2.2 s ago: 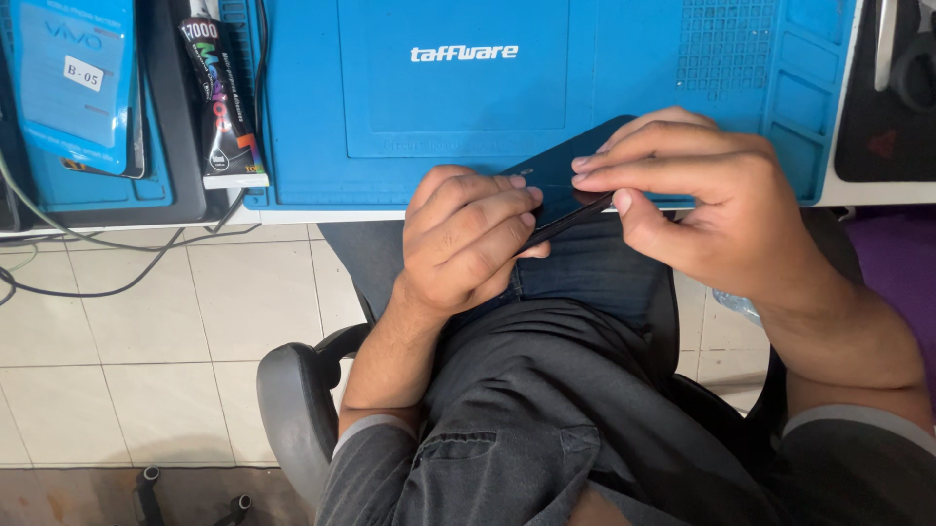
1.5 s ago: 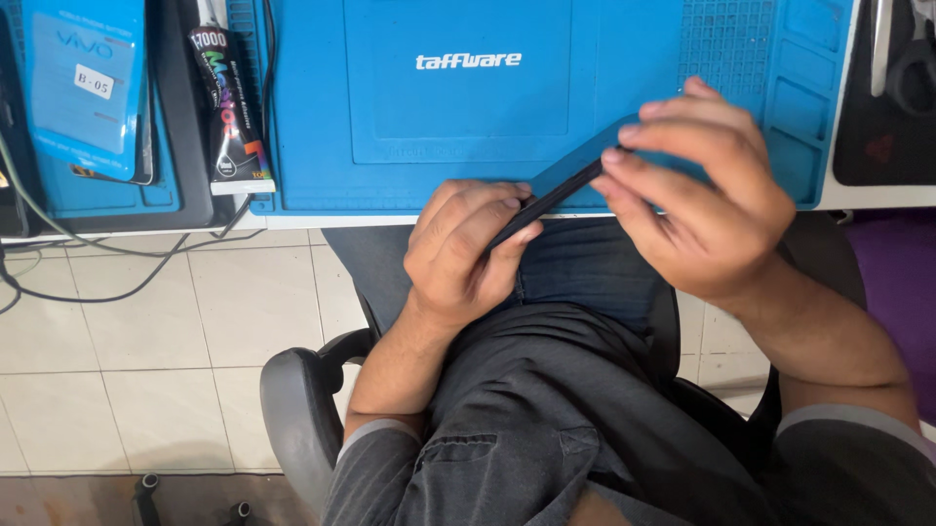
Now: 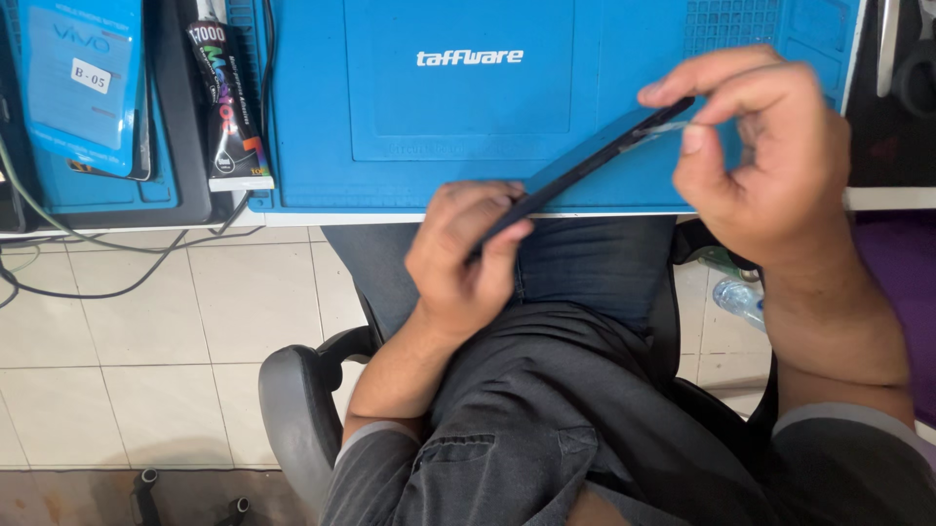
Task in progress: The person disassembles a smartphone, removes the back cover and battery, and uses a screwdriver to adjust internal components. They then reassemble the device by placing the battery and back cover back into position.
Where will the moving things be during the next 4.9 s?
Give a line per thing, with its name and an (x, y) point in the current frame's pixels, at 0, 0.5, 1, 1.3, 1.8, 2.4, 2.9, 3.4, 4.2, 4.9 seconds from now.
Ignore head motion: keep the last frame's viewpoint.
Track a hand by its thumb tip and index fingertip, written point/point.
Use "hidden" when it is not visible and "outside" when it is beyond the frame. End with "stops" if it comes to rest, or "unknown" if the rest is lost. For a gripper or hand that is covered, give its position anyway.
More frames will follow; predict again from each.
smartphone without back cover: (582, 172) (550, 173) (554, 153) (543, 142) (561, 164) (569, 173) (573, 176) (582, 180) stops
thin clear plastic strip: (655, 131) (605, 140) (736, 70) (666, 76) (625, 121) (651, 176) (678, 195) hidden hidden hidden
left hand: (528, 217)/(499, 203) (510, 204)/(482, 192) (486, 187)/(468, 174) (472, 179)/(458, 170) (495, 194)/(470, 185) (527, 217)/(493, 202) (542, 237)/(509, 217) (568, 247)/(538, 236) (570, 251)/(540, 239) (540, 247)/(510, 229)
right hand: (685, 124)/(714, 108) (625, 151)/(639, 146) (738, 93)/(773, 102) (720, 65)/(716, 84) (639, 129)/(670, 104) (669, 164)/(694, 139) (680, 177)/(722, 154) (667, 177)/(699, 181) (673, 175)/(723, 182) (735, 115)/(769, 115)

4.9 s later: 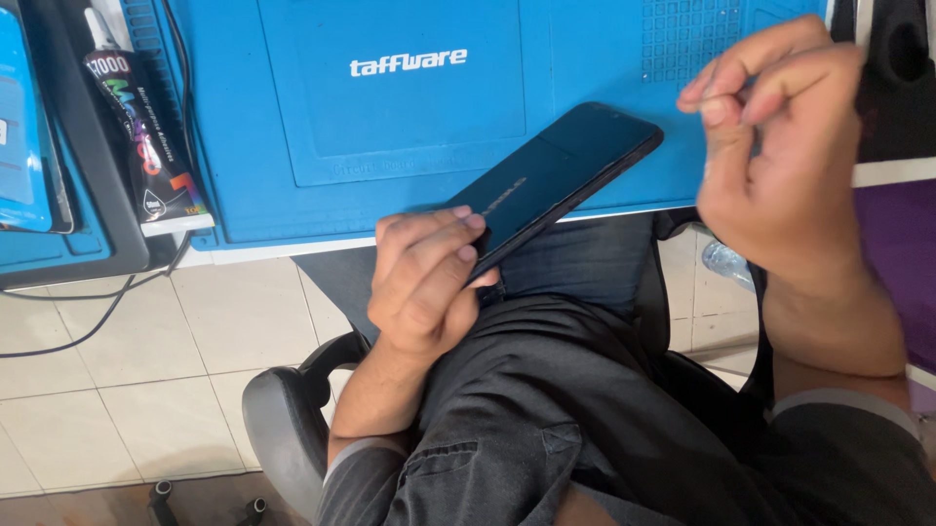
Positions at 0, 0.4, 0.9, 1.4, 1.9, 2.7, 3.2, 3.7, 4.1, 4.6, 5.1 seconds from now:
smartphone without back cover: (546, 186) (494, 142) (457, 103) stops
thin clear plastic strip: hidden (671, 89) (652, 117) (606, 183) (600, 204) hidden hidden hidden hidden hidden hidden
left hand: (507, 260)/(469, 247) (418, 192)/(401, 182) (394, 98)/(364, 94) (625, 242)/(611, 202) (598, 243)/(585, 228) (373, 293)/(353, 288) (365, 300)/(380, 285) (226, 111)/(211, 90) (207, 93)/(196, 82) (214, 140)/(209, 132) (376, 345)/(367, 317)
right hand: (711, 94)/(748, 95) (726, 76)/(695, 85) (662, 103)/(705, 63) (611, 178)/(610, 163) (619, 188)/(622, 181) (608, 118)/(601, 136) (456, 287)/(452, 282) outside/(722, 36) (730, 29)/(745, 55) (777, 11)/(774, 48) (544, 261)/(542, 227)

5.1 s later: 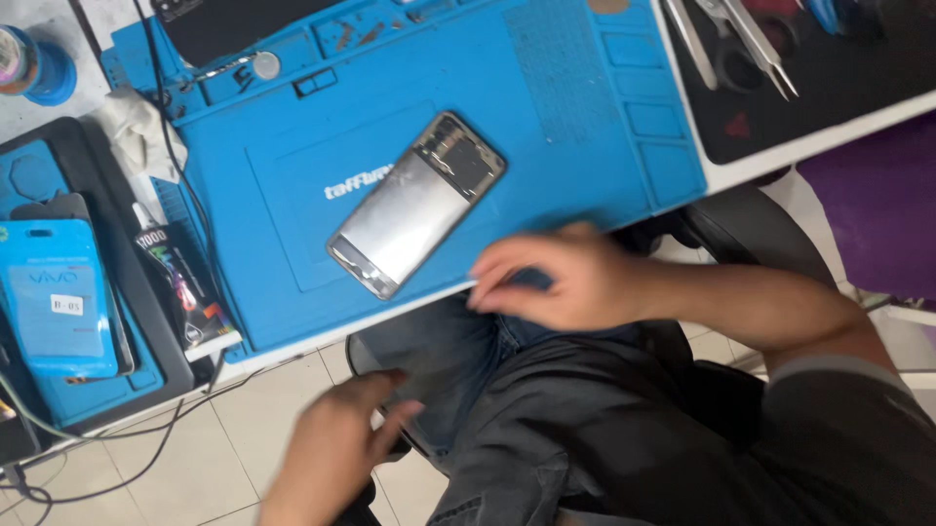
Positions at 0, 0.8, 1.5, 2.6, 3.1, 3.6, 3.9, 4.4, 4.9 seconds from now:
smartphone without back cover: (418, 205) (418, 205) (401, 208) (477, 177) (463, 189) (439, 190) stops
silver screwdriver with red cap: hidden hidden hidden (537, 90) (522, 121) (503, 46) (402, 108) (411, 123) (424, 109)
left hand: (389, 406)/(378, 384) (207, 312)/(207, 325) (429, 260)/(379, 180) (317, 134)/(297, 108) unknown

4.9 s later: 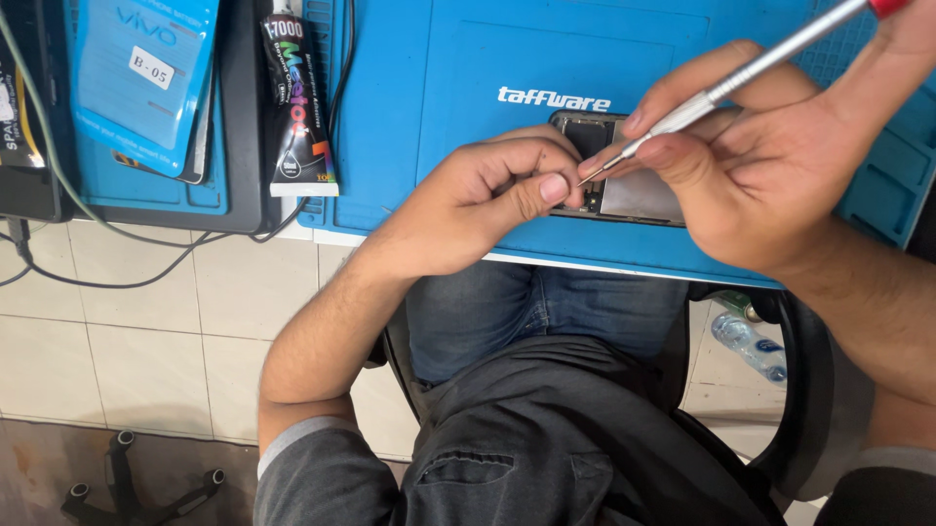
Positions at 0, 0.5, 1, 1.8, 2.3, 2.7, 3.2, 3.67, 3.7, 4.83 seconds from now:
silver screwdriver with red cap: (739, 79) (732, 81) (732, 110) (693, 101) (716, 82) (780, 101) (787, 142) (712, 146) (709, 147) (654, 206)
left hand: (560, 182)/(581, 197) (564, 187)/(584, 198) (565, 174)/(577, 180) (532, 133)/(529, 125) (596, 239)/(616, 213) (593, 205)/(588, 205) (594, 212)/(599, 217) (577, 190)/(572, 177) (576, 189)/(570, 178) (491, 170)/(525, 162)
right hand: (661, 141)/outside (656, 147)/outside (639, 162)/(784, 20) (655, 139)/(752, 13) (688, 107)/(695, 89) (712, 138)/(882, 21) (681, 183)/(866, 66) (622, 164)/(813, 70) (618, 164)/(804, 68) (628, 187)/(630, 167)

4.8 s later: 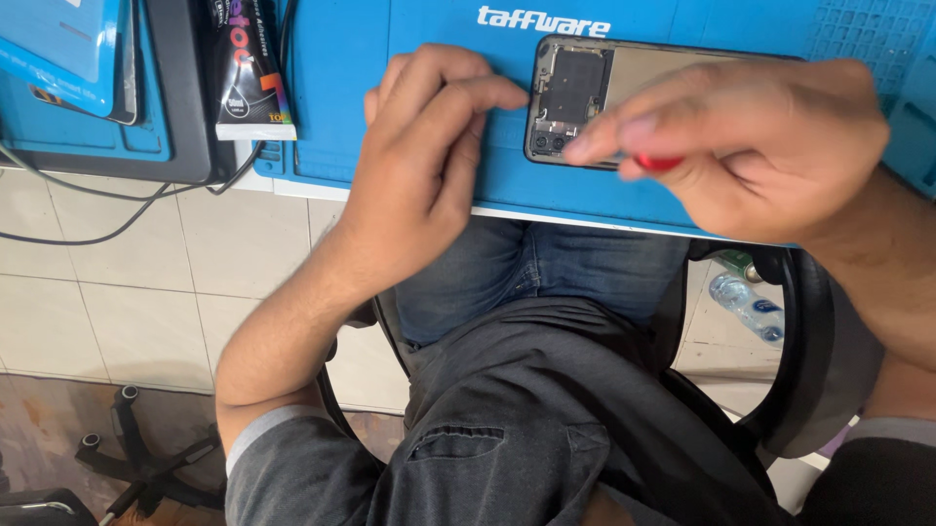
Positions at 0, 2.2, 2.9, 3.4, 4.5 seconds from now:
silver screwdriver with red cap: (654, 158) hidden hidden outside outside
small metal bracket: hidden hidden (631, 87) (618, 87) (598, 103)

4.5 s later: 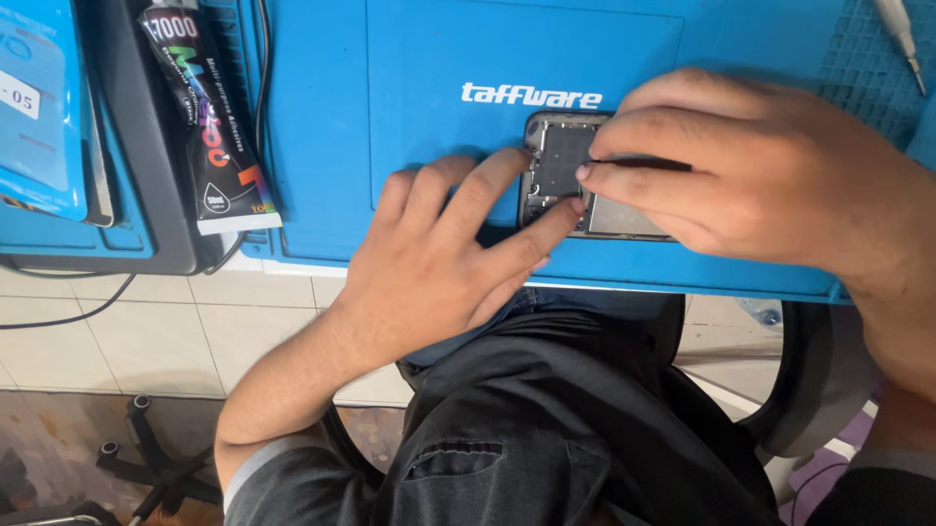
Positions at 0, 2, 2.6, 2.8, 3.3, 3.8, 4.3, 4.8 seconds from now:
silver screwdriver with red cap: (891, 15) outside outside outside outside outside outside outside
left hand: (538, 253)/(575, 206) outside outside outside outside outside outside outside
right hand: (626, 192)/(600, 174) outside outside outside outside outside outside outside

